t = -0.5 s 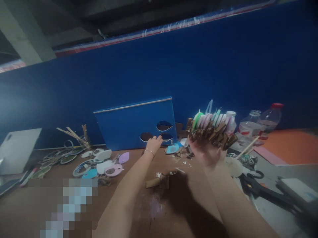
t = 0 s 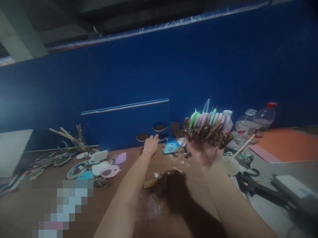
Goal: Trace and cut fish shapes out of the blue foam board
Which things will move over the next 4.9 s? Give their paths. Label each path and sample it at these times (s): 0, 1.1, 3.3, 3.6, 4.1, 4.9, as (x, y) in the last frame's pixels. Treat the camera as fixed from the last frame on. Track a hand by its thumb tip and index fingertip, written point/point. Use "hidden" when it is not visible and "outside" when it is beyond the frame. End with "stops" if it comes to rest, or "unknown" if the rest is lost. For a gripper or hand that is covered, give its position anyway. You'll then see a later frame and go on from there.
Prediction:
stack of pastel fish cutouts with cardboard: (207, 129) (205, 130) (193, 145) (181, 158) (168, 179) (156, 171)
blue foam board with fish-shaped holes: (129, 126) (129, 126) (129, 136) stops
light blue fish cutout: (170, 148) (170, 148) (166, 158) (161, 162) hidden hidden
left hand: (156, 144)/(159, 140) (159, 141)/(159, 142) (168, 162)/(164, 152) (161, 157)/(161, 156) (163, 160)/(166, 159) (164, 173)/(163, 158)
right hand: (220, 133)/(208, 123) (218, 132)/(207, 124) (208, 141)/(197, 138) (192, 157)/(186, 157) (177, 180)/(173, 161) (176, 169)/(179, 150)

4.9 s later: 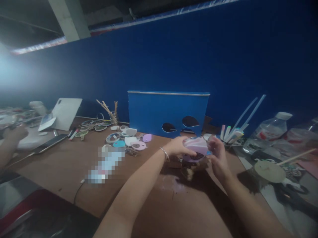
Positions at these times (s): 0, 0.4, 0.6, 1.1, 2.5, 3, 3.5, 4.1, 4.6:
stack of pastel fish cutouts with cardboard: (195, 149) (124, 115) (127, 119) (134, 130) (137, 131) stops
pink fish cutout: (139, 145) (139, 145) (139, 145) (139, 145) hidden (132, 116) (130, 118) (127, 121) (127, 121)
left hand: (195, 155)/(192, 143) (125, 113)/(120, 114) unknown
right hand: (210, 154)/(213, 139) (220, 147)/(219, 143) (217, 146)/(217, 143) (216, 147)/(216, 145) (211, 146)/(211, 144) (206, 147)/(207, 145) (204, 148)/(205, 146) (191, 173)/(189, 163) (194, 161)/(190, 159)

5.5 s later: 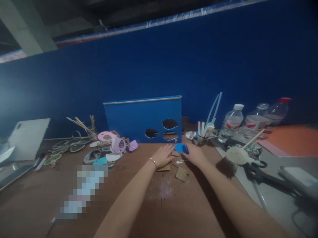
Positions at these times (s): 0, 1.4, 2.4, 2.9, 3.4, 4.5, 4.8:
blue foam teardrop-shaped piece: (181, 149) (171, 155) (165, 151) stops
left hand: (174, 157)/(176, 147) (171, 163)/(171, 148) (166, 155)/(165, 145) stops
right hand: (183, 153)/(183, 144) (188, 146)/(187, 142) (199, 137)/(219, 131) unknown

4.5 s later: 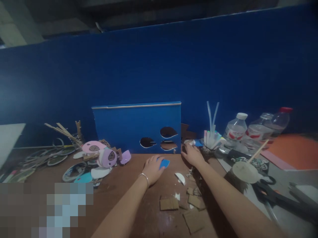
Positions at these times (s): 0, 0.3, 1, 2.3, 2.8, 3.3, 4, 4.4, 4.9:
blue foam teardrop-shaped piece: (164, 163) (164, 163) (165, 163) (164, 164) (163, 165) (161, 165) (158, 164) (158, 164) (161, 166)
white and blue foam scraps: (194, 143) (191, 143) (192, 145) (224, 194) hidden hidden hidden hidden hidden
left hand: (163, 167)/(164, 159) (164, 167)/(165, 158) (164, 167)/(164, 159) (165, 168)/(165, 158) (162, 167)/(162, 154) (158, 162)/(158, 153) (156, 162)/(156, 154) (156, 162)/(156, 155) (160, 165)/(161, 155)
right hand: (183, 151)/(186, 145) (185, 147)/(189, 143) (186, 152)/(187, 149) (226, 192)/(219, 187) unknown

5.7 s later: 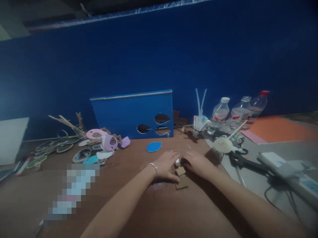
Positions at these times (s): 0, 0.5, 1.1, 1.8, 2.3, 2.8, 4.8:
brown cardboard scraps: (180, 177) (193, 186) (193, 193) (193, 193) (193, 193) (199, 194) hidden
left hand: (178, 182)/(181, 154) (197, 188)/(198, 167) (164, 152)/(168, 147) (159, 150)/(158, 141) (170, 160)/(171, 146) (192, 185)/(182, 159) (188, 153)/(181, 142)
right hand: (188, 164)/(183, 160) (202, 145)/(199, 143) (185, 141)/(182, 138) (172, 152)/(169, 145) (207, 200)/(188, 179) (250, 210)/(236, 185) (248, 181)/(246, 167)

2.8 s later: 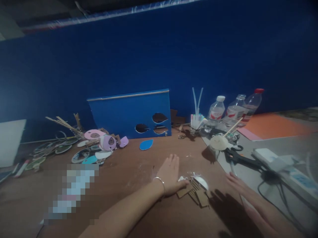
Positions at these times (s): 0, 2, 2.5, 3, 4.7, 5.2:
left hand: (189, 183)/(179, 158) (184, 152)/(178, 141) (225, 197)/(225, 186) (228, 237)/(241, 189) (146, 149)/(142, 142) (149, 150)/(140, 139)
right hand: (242, 205)/(229, 181) (241, 177)/(239, 164) (230, 165)/(233, 146) (188, 157)/(185, 149) unknown

